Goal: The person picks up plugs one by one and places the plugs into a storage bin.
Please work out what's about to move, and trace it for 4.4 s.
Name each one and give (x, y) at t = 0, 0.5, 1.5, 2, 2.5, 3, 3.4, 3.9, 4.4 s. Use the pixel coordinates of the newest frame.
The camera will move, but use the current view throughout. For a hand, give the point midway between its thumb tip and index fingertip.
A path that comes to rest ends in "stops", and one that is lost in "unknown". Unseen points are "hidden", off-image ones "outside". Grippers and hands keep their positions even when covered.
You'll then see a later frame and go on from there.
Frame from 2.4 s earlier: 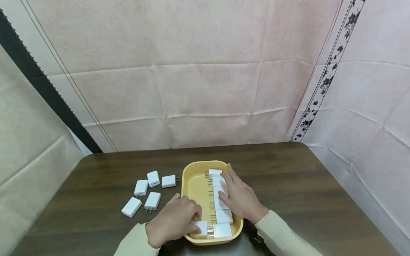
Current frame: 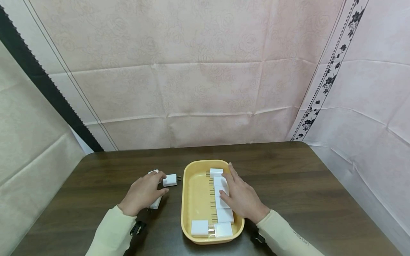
white USB charger plug: (170, 181) (171, 181) (172, 185) (172, 186) (172, 187) (172, 188) (171, 183) (176, 179) (181, 179)
left hand: (165, 185) (170, 184) (172, 186) (172, 186) (172, 187) (171, 188) (170, 183) (176, 177) (183, 178)

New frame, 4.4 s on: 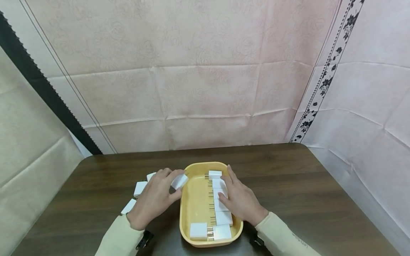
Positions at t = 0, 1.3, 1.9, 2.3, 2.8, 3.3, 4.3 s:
white USB charger plug: (180, 181) (195, 197) (199, 204) (200, 206) (200, 208) (200, 210) (200, 214)
left hand: (181, 180) (198, 197) (202, 204) (202, 207) (202, 209) (202, 211) (202, 216)

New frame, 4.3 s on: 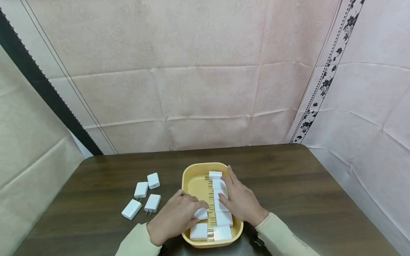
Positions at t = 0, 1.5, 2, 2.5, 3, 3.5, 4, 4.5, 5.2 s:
left hand: (203, 216) (201, 220) (201, 219) (202, 220) (203, 221) (202, 217) (199, 207) (189, 195) (169, 186)

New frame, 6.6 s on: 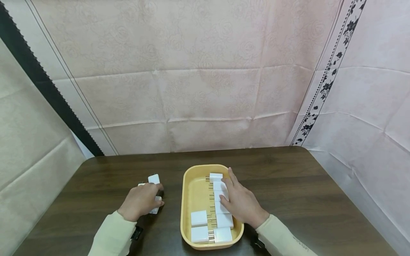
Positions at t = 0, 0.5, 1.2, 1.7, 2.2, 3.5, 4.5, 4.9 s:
white USB charger plug: (155, 204) (158, 199) (163, 190) (167, 188) (170, 186) (186, 187) (194, 194) (197, 196)
left hand: (161, 199) (160, 195) (165, 187) (170, 185) (174, 183) (185, 187) (190, 200) (192, 203)

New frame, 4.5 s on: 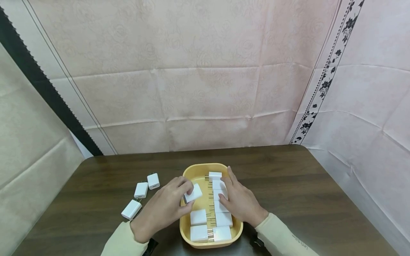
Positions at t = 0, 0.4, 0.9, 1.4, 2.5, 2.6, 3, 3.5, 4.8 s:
white USB charger plug: (193, 193) (196, 195) (196, 197) (197, 200) (196, 201) (196, 201) (196, 202) stops
left hand: (189, 199) (192, 202) (192, 203) stops

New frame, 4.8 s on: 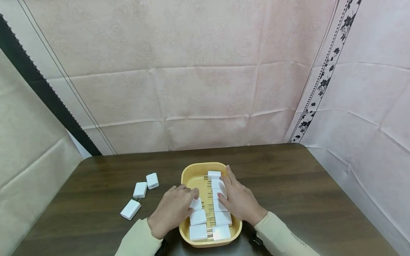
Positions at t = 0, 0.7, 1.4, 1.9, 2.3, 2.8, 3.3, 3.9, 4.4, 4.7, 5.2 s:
left hand: (193, 205) (194, 206) (194, 207) (194, 207) (194, 207) (194, 207) (194, 206) (194, 206) (194, 202) (191, 197) (182, 188)

